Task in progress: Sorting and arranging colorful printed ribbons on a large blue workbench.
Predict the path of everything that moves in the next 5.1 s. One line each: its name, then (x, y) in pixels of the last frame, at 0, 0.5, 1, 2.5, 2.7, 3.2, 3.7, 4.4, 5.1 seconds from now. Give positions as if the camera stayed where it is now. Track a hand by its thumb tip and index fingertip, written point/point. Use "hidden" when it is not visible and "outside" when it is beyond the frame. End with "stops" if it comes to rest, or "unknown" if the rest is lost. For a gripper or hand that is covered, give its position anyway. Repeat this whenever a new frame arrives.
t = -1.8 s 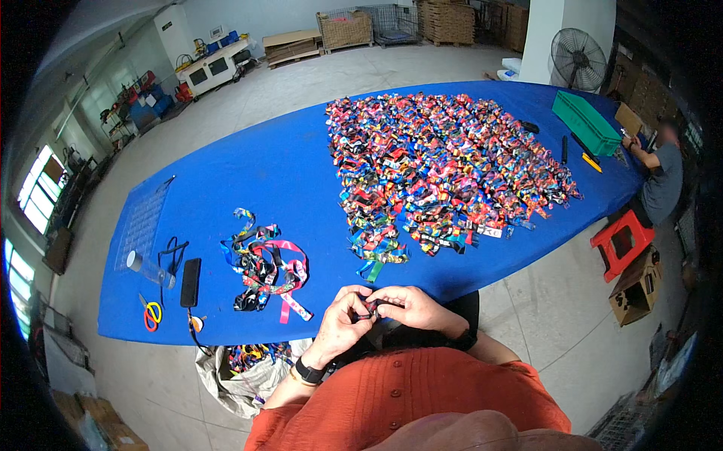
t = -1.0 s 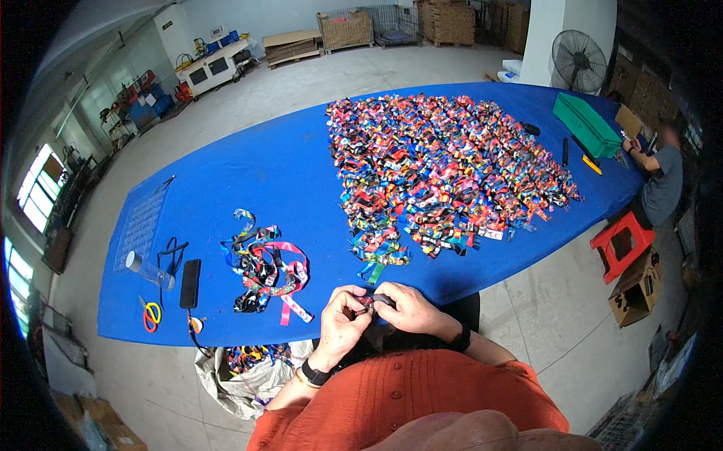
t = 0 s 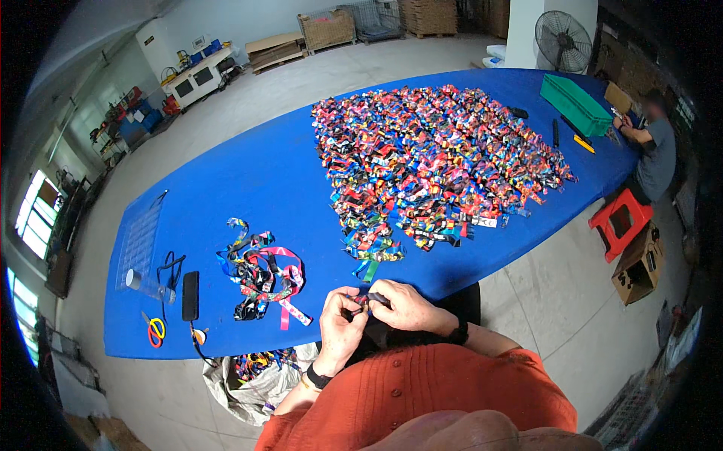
black Deadpool printed ribbon: (364, 300) (361, 295) (359, 303) (377, 316) (377, 314) (367, 301) (371, 295) (368, 297) (374, 305)
left hand: (364, 310)/(355, 310) (362, 305)/(353, 303) (360, 309)/(349, 309) (368, 327)/(360, 328) (368, 324)/(363, 326) (364, 322)/(363, 329) (348, 311)/(362, 297) (364, 300)/(367, 294) (375, 309)/(373, 313)
right hand: (373, 304)/(376, 295) (370, 300)/(373, 292) (364, 310)/(368, 302) (373, 305)/(371, 305) (374, 303)/(374, 302) (377, 280)/(379, 282) (378, 281)/(380, 277) (377, 291)/(373, 286) (378, 291)/(376, 289)

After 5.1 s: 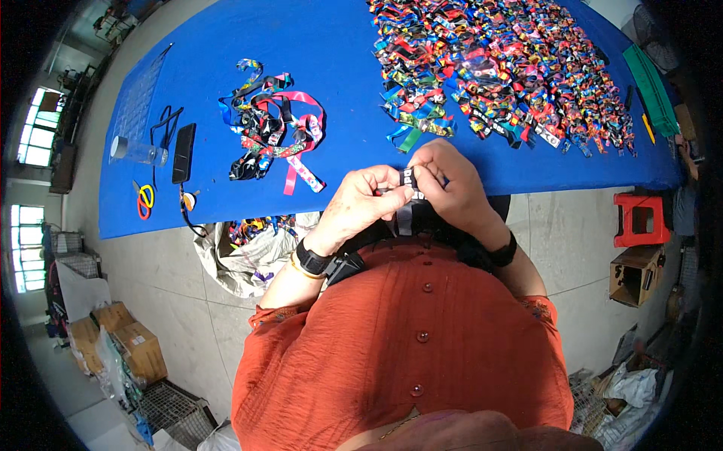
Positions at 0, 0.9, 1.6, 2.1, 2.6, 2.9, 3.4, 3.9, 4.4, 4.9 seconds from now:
black Deadpool printed ribbon: (410, 185) (406, 171) (395, 165) (397, 167) (398, 175) (400, 177) (402, 182) (400, 182) (408, 191) (400, 186)
left hand: (411, 192)/(406, 196) (389, 171)/(391, 176) (377, 159)/(381, 159) (385, 166)/(380, 164) (387, 167)/(380, 163) (392, 172)/(383, 166) (399, 179)/(383, 175) (397, 173)/(386, 175) (405, 191)/(390, 191) (394, 180)/(382, 179)
right hand: (419, 168)/(418, 166) (425, 163)/(424, 161) (419, 159)/(417, 163) (415, 165)/(414, 168) (416, 170)/(413, 166) (416, 171)/(414, 168) (426, 163)/(425, 161) (413, 172)/(415, 172) (405, 173)/(407, 172) (412, 178)/(415, 177)

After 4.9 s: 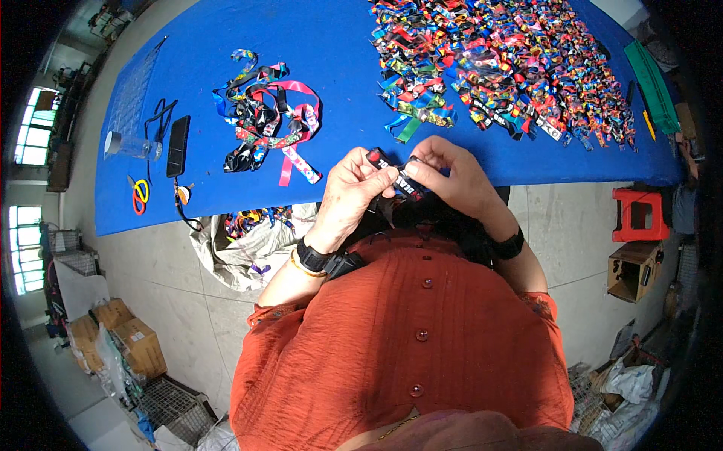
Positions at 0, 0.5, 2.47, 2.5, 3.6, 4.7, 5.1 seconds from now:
black Deadpool printed ribbon: (399, 177) (406, 176) (400, 182) (401, 182) (368, 159) (363, 158) (361, 155)
left hand: (392, 170)/(381, 169) (403, 179)/(390, 172) (394, 176)/(397, 186) (394, 176)/(397, 186) (343, 152)/(330, 146) (352, 190)/(357, 157) (351, 189)/(355, 154)
right hand: (412, 168)/(414, 167) (422, 157)/(426, 163) (399, 160)/(401, 164) (399, 159)/(401, 163) (408, 167)/(411, 150) (384, 176)/(372, 161) (378, 175)/(369, 159)

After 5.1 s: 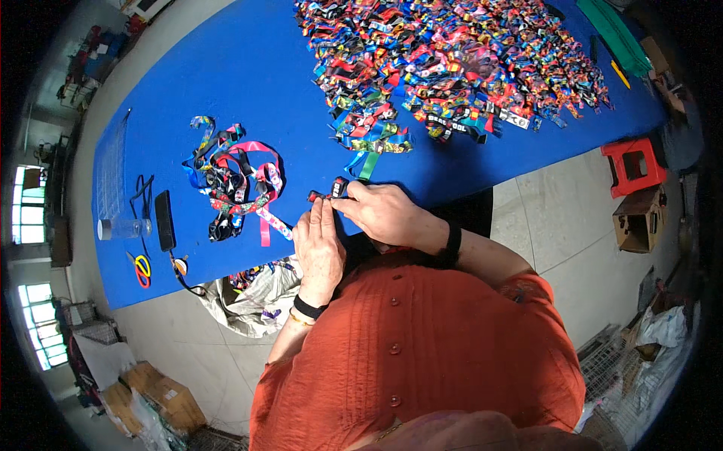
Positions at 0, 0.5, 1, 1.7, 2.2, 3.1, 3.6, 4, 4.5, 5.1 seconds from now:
black Deadpool printed ribbon: (447, 123) (447, 123) (447, 123) (447, 123) (447, 123) (447, 123) (447, 123) (444, 123) (428, 167) (394, 198)
left hand: (330, 233)/(324, 201) (327, 229)/(323, 199) (321, 232)/(322, 198) (324, 232)/(322, 199) (323, 233)/(322, 199) (328, 232)/(322, 199) (284, 230)/(279, 205) (304, 228)/(303, 208) (370, 206)/(376, 198) (380, 204)/(390, 198)
right hand: (350, 217)/(337, 203) (351, 215)/(341, 204) (348, 213)/(335, 202) (349, 215)/(335, 202) (349, 218)/(341, 206) (356, 218)/(342, 203) (457, 144)/(456, 137) (443, 146)/(454, 126) (429, 183)/(432, 176) (391, 227)/(384, 219)

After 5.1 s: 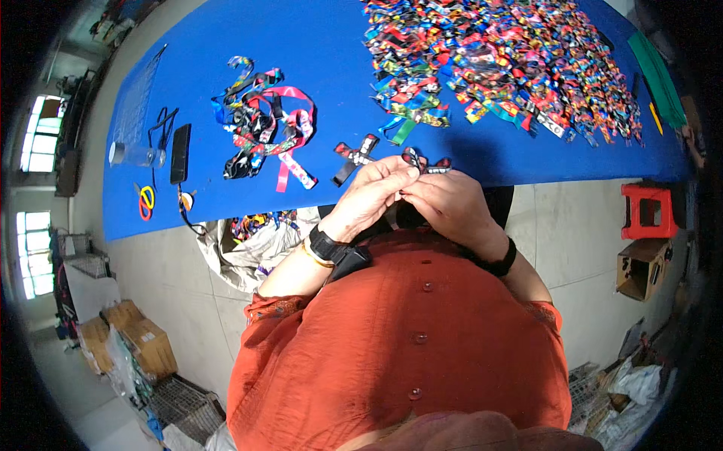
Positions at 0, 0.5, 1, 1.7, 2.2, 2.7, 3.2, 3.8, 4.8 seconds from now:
black Deadpool printed ribbon: (358, 157) (358, 157) (358, 157) (358, 157) (358, 157) (358, 157) (352, 158) (488, 114) (496, 114)
black Deadpool printed ribbon: (424, 167) (394, 179) (386, 187) (387, 194) (385, 190) (320, 189) (319, 193) (339, 185) (348, 184)
left hand: (408, 170)/(419, 168) (384, 176)/(397, 171) (379, 189)/(389, 181) (379, 191)/(385, 186) (380, 193)/(377, 191) (317, 192)/(310, 196) (318, 198)/(309, 202) (335, 188)/(325, 195) (342, 190)/(333, 195)
right hand: (414, 196)/(408, 186) (423, 176)/(424, 158) (401, 184)/(404, 183) (383, 177)/(386, 176) (386, 166)/(391, 169) (383, 157)/(385, 154) (366, 158)/(359, 152) (496, 117)/(504, 110) (499, 131)/(508, 128)

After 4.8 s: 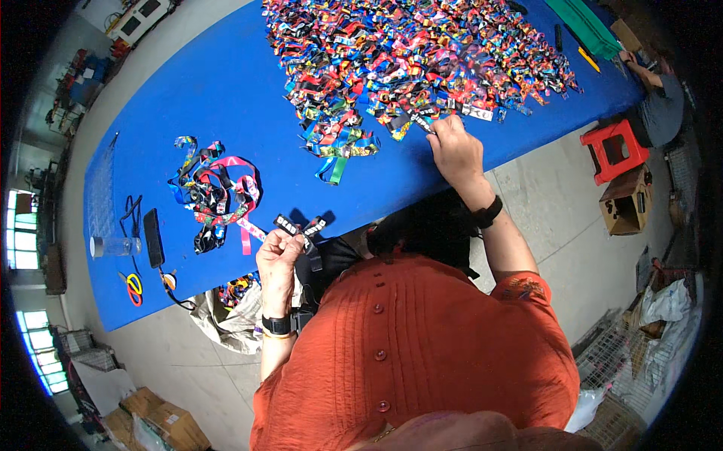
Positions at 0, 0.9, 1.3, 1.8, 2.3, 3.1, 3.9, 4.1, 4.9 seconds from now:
black Deadpool printed ribbon: (303, 232) (320, 230) (318, 236) (230, 104) (244, 45) (256, 43) (252, 43) stops
left hand: (300, 238)/(292, 245) (322, 229)/(314, 234) (326, 239)/(321, 239) (229, 103)/(228, 111) (243, 47)/(239, 50) (256, 48)/(253, 50) (249, 61)/(260, 50) (235, 60)/(244, 44) (246, 235)/(232, 222)
right hand: (430, 137)/(437, 131) (349, 209)/(352, 201) (333, 230)/(336, 224) (419, 159)/(418, 152) (430, 168)/(429, 166) (437, 176)/(435, 170) (436, 172)/(434, 168) (434, 169)/(431, 167) (430, 146)/(431, 145)

